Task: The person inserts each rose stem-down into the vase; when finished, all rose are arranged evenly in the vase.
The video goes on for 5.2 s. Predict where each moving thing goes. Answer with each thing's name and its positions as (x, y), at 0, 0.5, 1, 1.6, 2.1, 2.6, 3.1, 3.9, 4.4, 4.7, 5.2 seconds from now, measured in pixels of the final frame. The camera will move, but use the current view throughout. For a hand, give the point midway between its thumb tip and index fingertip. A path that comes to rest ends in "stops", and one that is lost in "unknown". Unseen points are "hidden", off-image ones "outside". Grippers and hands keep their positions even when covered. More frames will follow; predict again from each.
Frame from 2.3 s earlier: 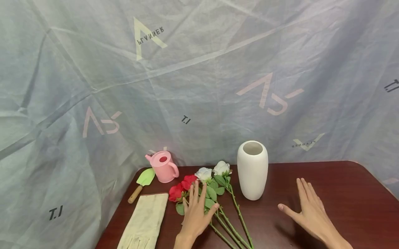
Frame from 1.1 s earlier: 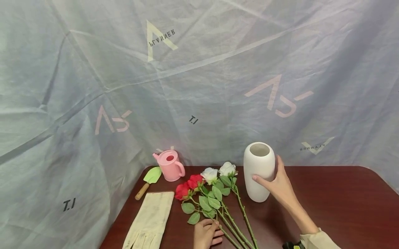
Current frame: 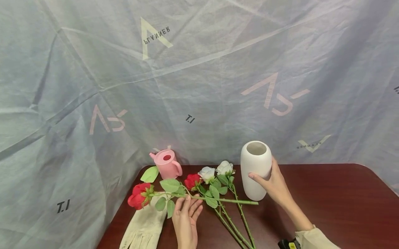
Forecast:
red rose: (168, 194) (167, 173) (172, 157) (183, 144) (187, 135) (209, 124) (222, 121) (243, 124) stops
left hand: (192, 195) (192, 170) (198, 153) (214, 145) (219, 141) (240, 139) (250, 142) (223, 199) (223, 215) (227, 215) (224, 213)

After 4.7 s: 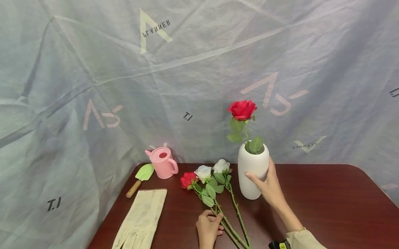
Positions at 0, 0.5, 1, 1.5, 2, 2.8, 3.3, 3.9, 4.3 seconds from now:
red rose: (201, 194) (198, 195) (197, 195) (191, 194) (178, 195) (165, 183) (165, 164) (172, 149) (181, 140)
left hand: (222, 214) (220, 212) (219, 211) (211, 206) (201, 200) (195, 174) (200, 155) (208, 147) (217, 143)

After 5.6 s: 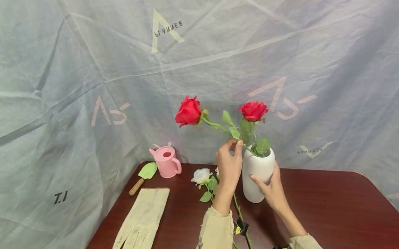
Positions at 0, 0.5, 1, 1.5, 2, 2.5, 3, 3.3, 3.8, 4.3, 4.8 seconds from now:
red rose: (216, 125) (230, 124) (233, 124) (233, 124) (244, 124) (248, 126) stops
white rose: (207, 189) (207, 189) (207, 189) (207, 189) (207, 189) (207, 189) (207, 189) (207, 189) (209, 192) (205, 196) (203, 197)
left hand: (246, 142) (253, 145) (242, 133) (245, 132) (254, 142) (237, 178) (220, 209) (218, 207) (217, 210) (214, 209) (209, 203)

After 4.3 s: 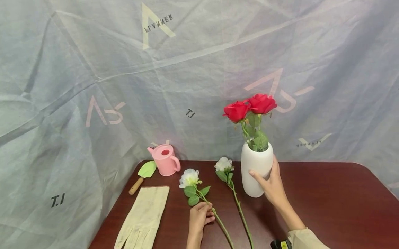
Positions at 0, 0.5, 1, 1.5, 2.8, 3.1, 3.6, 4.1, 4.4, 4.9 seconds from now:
white rose: (199, 194) (195, 195) (179, 181) (171, 147) (203, 129) (208, 127) (216, 126) (230, 129) (233, 131) (238, 135)
left hand: (214, 205) (209, 200) (196, 182) (195, 146) (232, 136) (238, 136) (245, 139) (252, 146) (245, 155) (251, 150)

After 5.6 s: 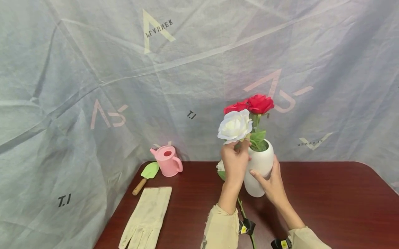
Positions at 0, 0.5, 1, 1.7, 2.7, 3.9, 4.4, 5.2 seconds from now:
white rose: (240, 135) (246, 132) (250, 132) stops
white rose: (223, 172) (223, 172) (223, 172) (223, 172) (223, 184) (189, 183) (182, 179) (183, 139)
left hand: (253, 142) (257, 140) (244, 160) (240, 200) (233, 195) (209, 197) (203, 185) (205, 142)

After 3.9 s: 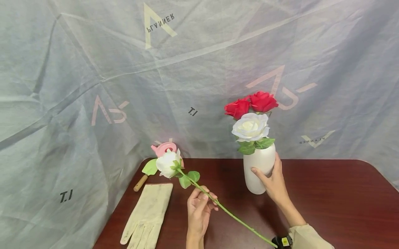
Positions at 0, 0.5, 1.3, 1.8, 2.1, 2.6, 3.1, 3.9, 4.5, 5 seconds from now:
white rose: (191, 181) (184, 177) (184, 137) (186, 130) (196, 130) (202, 128) (218, 125) (219, 128) (224, 129) (226, 128)
left hand: (211, 194) (204, 182) (206, 139) (208, 134) (219, 135) (229, 135) (245, 137) (214, 127) (221, 131) (227, 126)

